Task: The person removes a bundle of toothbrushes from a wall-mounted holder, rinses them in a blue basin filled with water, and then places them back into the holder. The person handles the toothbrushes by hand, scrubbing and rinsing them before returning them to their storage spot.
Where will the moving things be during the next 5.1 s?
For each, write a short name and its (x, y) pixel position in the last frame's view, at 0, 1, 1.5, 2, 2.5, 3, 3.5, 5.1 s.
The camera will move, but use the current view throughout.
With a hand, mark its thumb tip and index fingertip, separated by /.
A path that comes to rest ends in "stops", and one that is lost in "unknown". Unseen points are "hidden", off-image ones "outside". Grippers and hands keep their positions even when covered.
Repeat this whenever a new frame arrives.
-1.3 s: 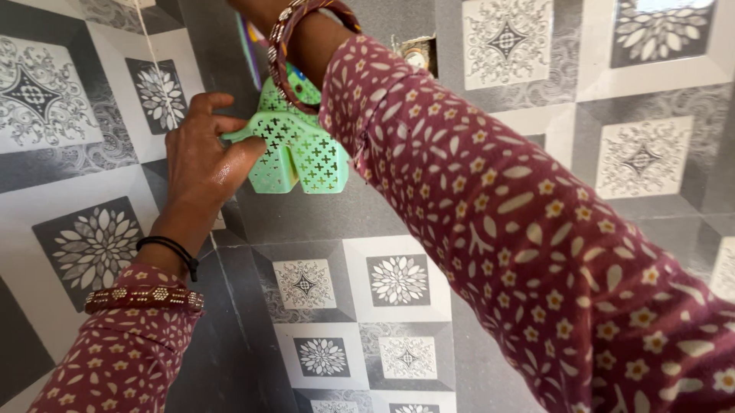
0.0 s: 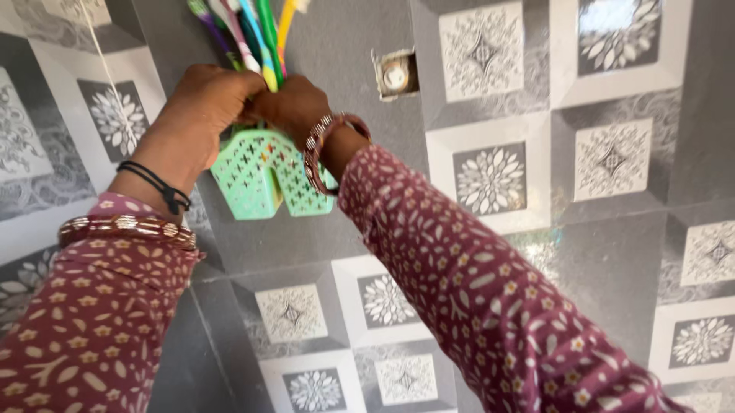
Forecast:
bundle of colorful toothbrushes: (260, 75) (245, 83) (243, 82) (248, 75) (243, 74) (259, 72) (249, 88) (249, 95)
left hand: (264, 82)/(265, 94) (231, 77)/(219, 75) (242, 63)/(231, 60) (227, 37)/(255, 65) (215, 17)/(238, 46) (248, 40)/(258, 54) (252, 82)/(236, 75) (252, 38)/(225, 49)
right hand: (243, 115)/(266, 107) (246, 84)/(265, 92) (245, 78)/(266, 97) (240, 104)/(272, 93) (232, 81)/(262, 71) (258, 79)/(264, 100) (240, 117)/(257, 110) (238, 113)/(276, 44)

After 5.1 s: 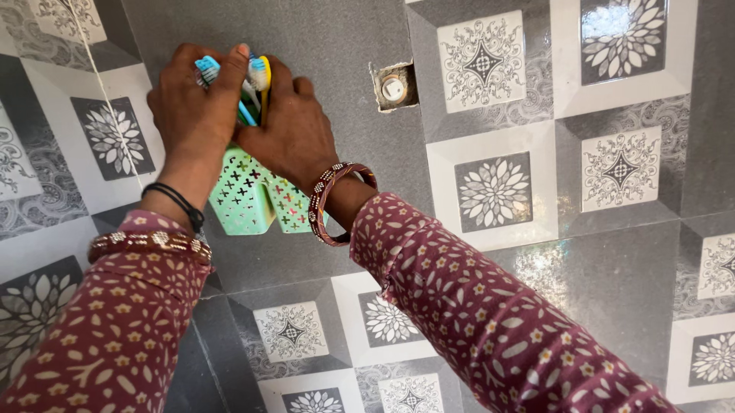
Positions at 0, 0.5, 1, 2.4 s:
bundle of colorful toothbrushes: (245, 109) (258, 106) (242, 89) (220, 80)
right hand: (233, 128)/(271, 56) (245, 128)/(292, 59) (220, 116)/(269, 28) (237, 106)/(237, 36)

